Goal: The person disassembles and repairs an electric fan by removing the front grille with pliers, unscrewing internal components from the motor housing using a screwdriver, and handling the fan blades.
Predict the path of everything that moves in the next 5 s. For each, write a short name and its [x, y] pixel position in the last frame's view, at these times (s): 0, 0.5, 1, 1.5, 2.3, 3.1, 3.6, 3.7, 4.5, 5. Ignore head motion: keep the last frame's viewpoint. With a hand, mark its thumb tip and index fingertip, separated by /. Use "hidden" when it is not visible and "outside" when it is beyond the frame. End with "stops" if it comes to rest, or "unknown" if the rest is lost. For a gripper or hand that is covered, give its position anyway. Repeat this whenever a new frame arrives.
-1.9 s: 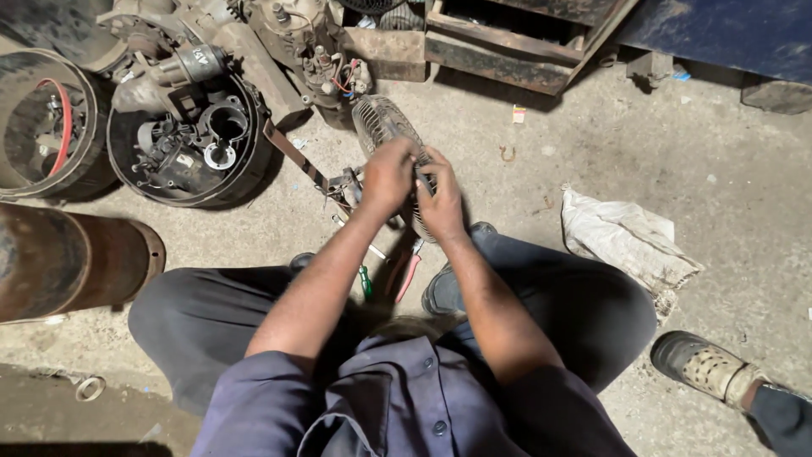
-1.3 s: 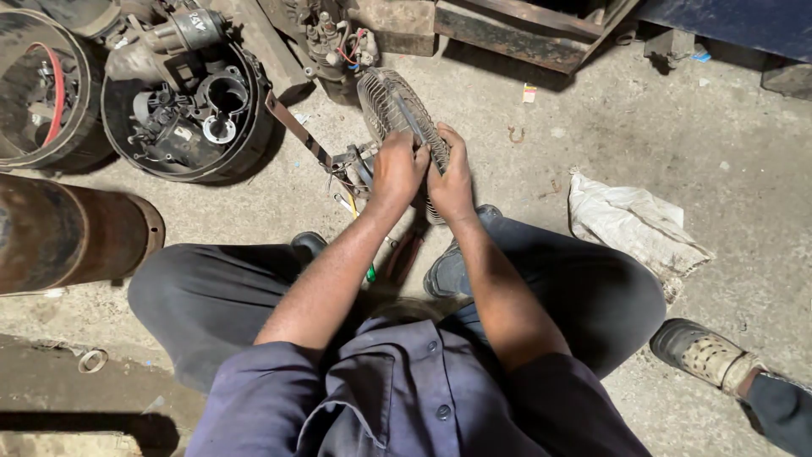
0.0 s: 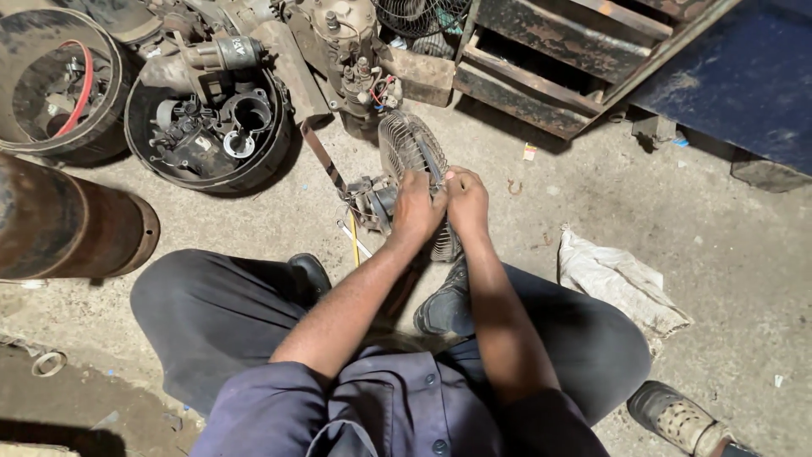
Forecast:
small electric fan with motor, blades, rear guard and bracket: [400, 190] [394, 194] [396, 189] [399, 189] [395, 186] [397, 183] [398, 197] [397, 197] [413, 219] [414, 211]
round wire front fan grille with rim band: [434, 180] [427, 183] [432, 178] [431, 181] [428, 178] [430, 176] [429, 183] [428, 184] [438, 249] [424, 246]
left hand: [441, 190]/[428, 181] [437, 181]/[430, 178] [430, 193]/[431, 176] [418, 185]/[428, 166] [441, 175]/[440, 166] [447, 157]/[453, 147] [316, 237]/[316, 235] [322, 232]/[312, 224] [403, 192]/[382, 156] [369, 170]/[369, 172]
right hand: [450, 174]/[447, 181] [432, 204]/[431, 197] [439, 196]/[444, 176] [434, 192]/[441, 182] [442, 193]/[439, 183] [448, 195]/[446, 177] [439, 189]/[446, 165] [436, 191]/[443, 166] [457, 204]/[487, 202] [489, 196]/[496, 196]

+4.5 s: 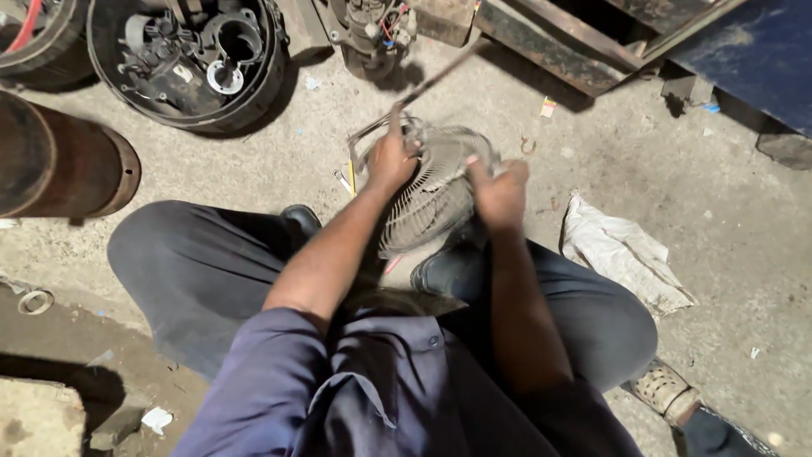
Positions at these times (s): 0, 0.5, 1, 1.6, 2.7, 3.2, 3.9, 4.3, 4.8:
small electric fan with motor, blades, rear guard and bracket: [422, 175] [423, 165] [428, 164] [431, 145] [407, 149] [398, 152] stops
round wire front fan grille with rim band: [447, 209] [430, 204] [452, 194] [443, 177] [425, 178] [415, 183] stops
long screwdriver with green handle and yellow shaft: [353, 180] [353, 180] [390, 168] [370, 119] [451, 155] [444, 180] [412, 189] [406, 187] [398, 188]
left hand: [414, 144]/[393, 101] [376, 116]/[376, 118] [388, 234]/[378, 238] [322, 188]/[310, 186] [371, 194]/[365, 171] [356, 219]/[351, 198] [341, 232]/[318, 213] [328, 219]/[299, 223] [328, 223]/[305, 222]
right hand: [473, 163]/[505, 163] [506, 156]/[512, 156] [500, 144]/[509, 143] [496, 130]/[502, 128] [431, 146]/[482, 111] [420, 148]/[470, 114] [409, 170]/[451, 120] stops

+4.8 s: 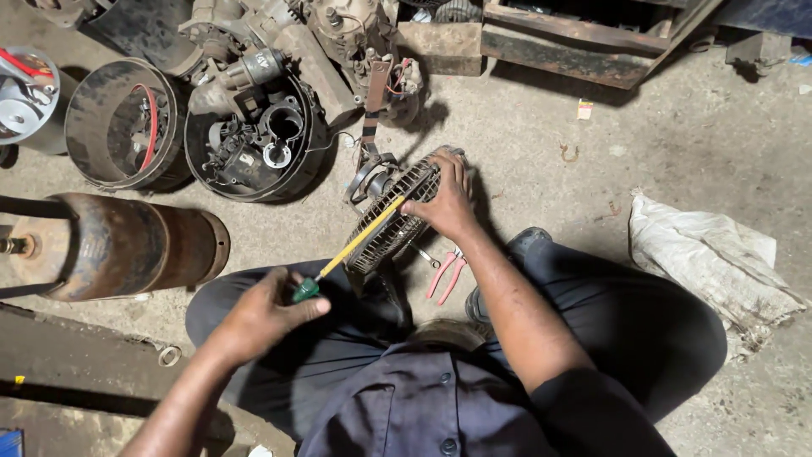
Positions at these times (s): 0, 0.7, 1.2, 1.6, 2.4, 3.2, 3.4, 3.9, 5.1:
long screwdriver with green handle and yellow shaft: [349, 249] [352, 247] [347, 249] [349, 247] [346, 251] [343, 250] [331, 231] stops
left hand: [312, 286]/[298, 287] [309, 278]/[295, 291] [313, 285]/[295, 288] [313, 281]/[302, 296] [311, 286]/[286, 293] [308, 288]/[284, 279] [292, 279]/[265, 276] [295, 277]/[273, 278] [287, 287]/[269, 268]

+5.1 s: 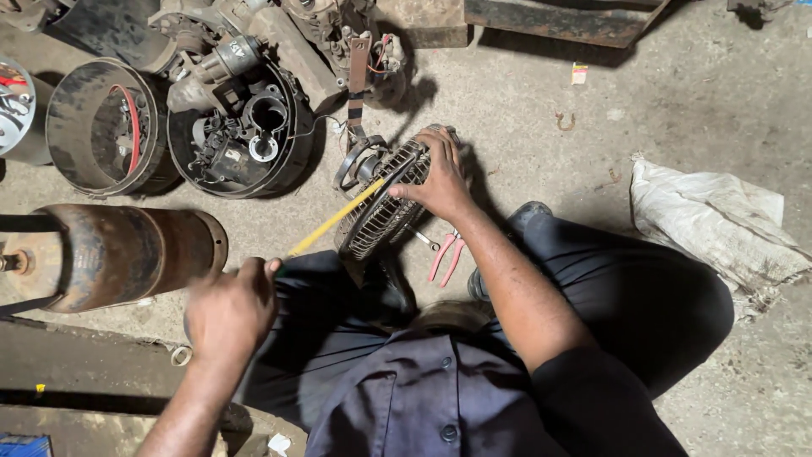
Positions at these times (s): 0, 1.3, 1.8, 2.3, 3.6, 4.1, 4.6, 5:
small electric fan with motor, blades, rear guard and bracket: [376, 180] [370, 184] [369, 183] [370, 184] [372, 183] [368, 182] [363, 181] [357, 186]
long screwdriver with green handle and yellow shaft: [321, 230] [328, 240] [327, 245] [318, 243] [323, 239] [429, 239] [455, 224] [455, 224]
left hand: [279, 285]/[259, 267] [289, 283]/[267, 291] [300, 286]/[273, 279] [294, 292]/[260, 279] [287, 298]/[261, 298] [408, 277]/[402, 276] [375, 218]/[354, 190] [367, 224]/[360, 202]
right hand: [391, 195]/[422, 135] [388, 193]/[415, 132] [388, 192]/[415, 130] [389, 193]/[417, 132] [389, 192]/[416, 130] [395, 182]/[412, 129] [412, 172]/[408, 140] [410, 188]/[400, 151]

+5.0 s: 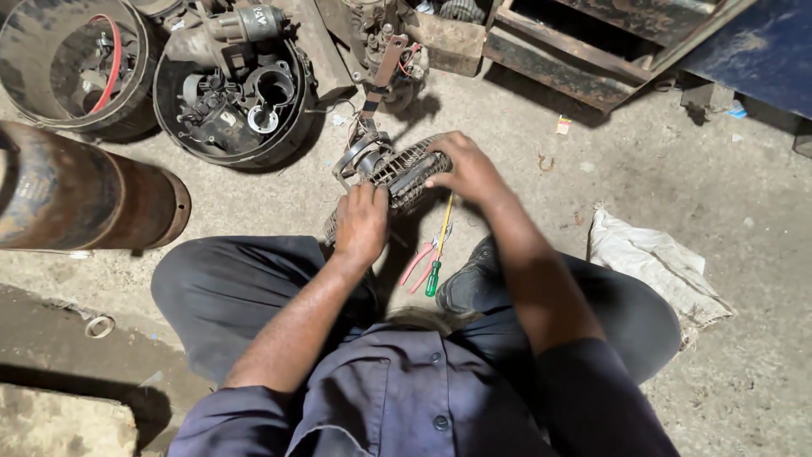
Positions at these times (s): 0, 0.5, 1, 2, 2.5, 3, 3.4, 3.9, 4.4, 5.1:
small electric fan with motor, blades, rear guard and bracket: [381, 171] [377, 177] [394, 189] [382, 217] [374, 219] [367, 211] [367, 217] [372, 217] [377, 221] [378, 224]
round wire front fan grille with rim band: [405, 193] [402, 205] [412, 245] outside outside outside [245, 61] [293, 76] [285, 38] [292, 100]
left hand: [381, 209]/[381, 186] [370, 191]/[367, 172] [356, 195]/[351, 163] [347, 201]/[344, 200] [342, 211]/[339, 207] [345, 212]/[338, 207] [344, 212]/[334, 204] [338, 211]/[330, 201] [342, 225]/[334, 208] [341, 230]/[334, 221]
right hand: [429, 185]/[429, 148] [425, 205]/[425, 158] [461, 259]/[455, 243] outside unknown

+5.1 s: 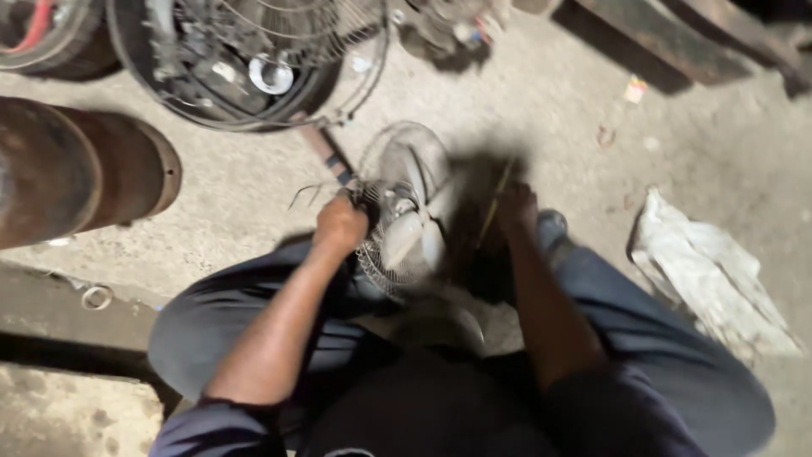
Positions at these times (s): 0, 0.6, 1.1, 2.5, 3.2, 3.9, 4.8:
small electric fan with motor, blades, rear guard and bracket: [397, 207] [397, 215] [387, 214] [385, 206] [388, 214] [393, 210] [372, 214]
left hand: [353, 213]/[344, 197] [329, 212]/[333, 218] [316, 199]/[315, 200] [349, 209]/[360, 207] [348, 216]/[364, 220] [355, 216]/[370, 222] [335, 230]/[346, 229]
right hand: [502, 194]/[503, 188] [466, 231]/[458, 229] [464, 234]/[466, 228] [442, 231]/[435, 207] [447, 217]/[444, 215] [457, 240]/[439, 222] [480, 221]/[486, 217]

